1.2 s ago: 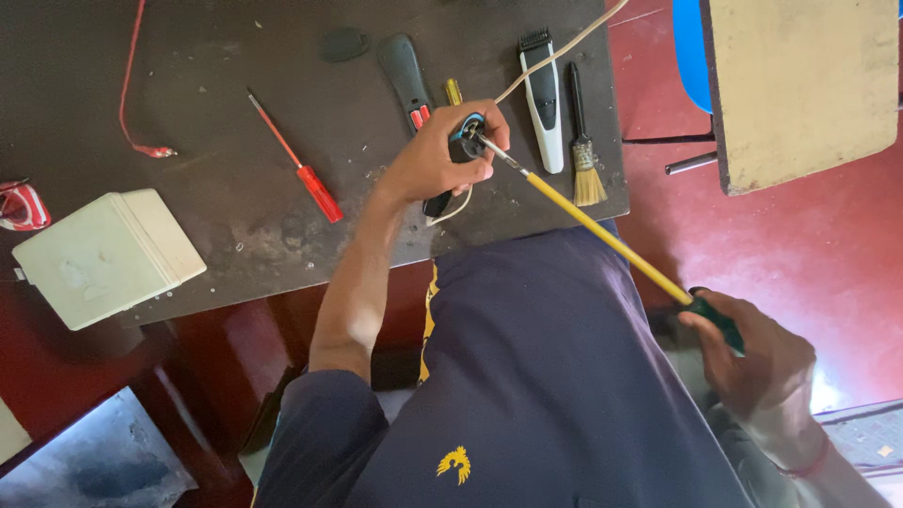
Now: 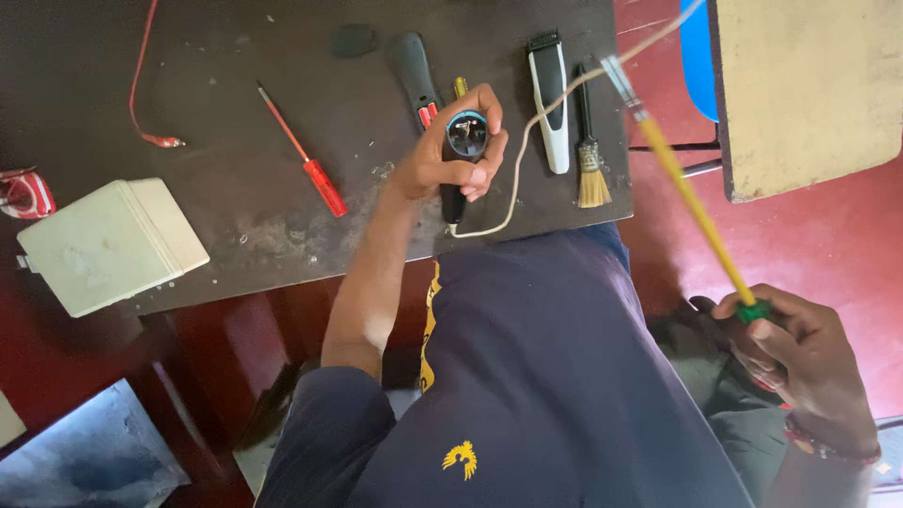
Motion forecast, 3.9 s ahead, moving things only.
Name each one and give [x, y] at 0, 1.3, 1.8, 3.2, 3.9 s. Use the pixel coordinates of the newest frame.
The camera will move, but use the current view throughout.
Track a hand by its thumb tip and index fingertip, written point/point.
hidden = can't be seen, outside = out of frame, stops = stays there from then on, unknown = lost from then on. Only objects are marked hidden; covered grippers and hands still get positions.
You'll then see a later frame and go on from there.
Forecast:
black hair trimmer with white cord: [460, 162] [361, 162] [390, 228] [191, 153] [263, 168]
long yellow screwdriver with green handle: [701, 219] [487, 123] stops
left hand: [481, 178]/[487, 133] [292, 156]/[320, 113] [318, 229]/[355, 193] [115, 167]/[140, 123] [202, 169]/[277, 136]
right hand: [747, 328]/[721, 318] [514, 205]/[523, 167] [584, 256]/[591, 246] [392, 146]/[376, 120] [402, 157]/[401, 143]

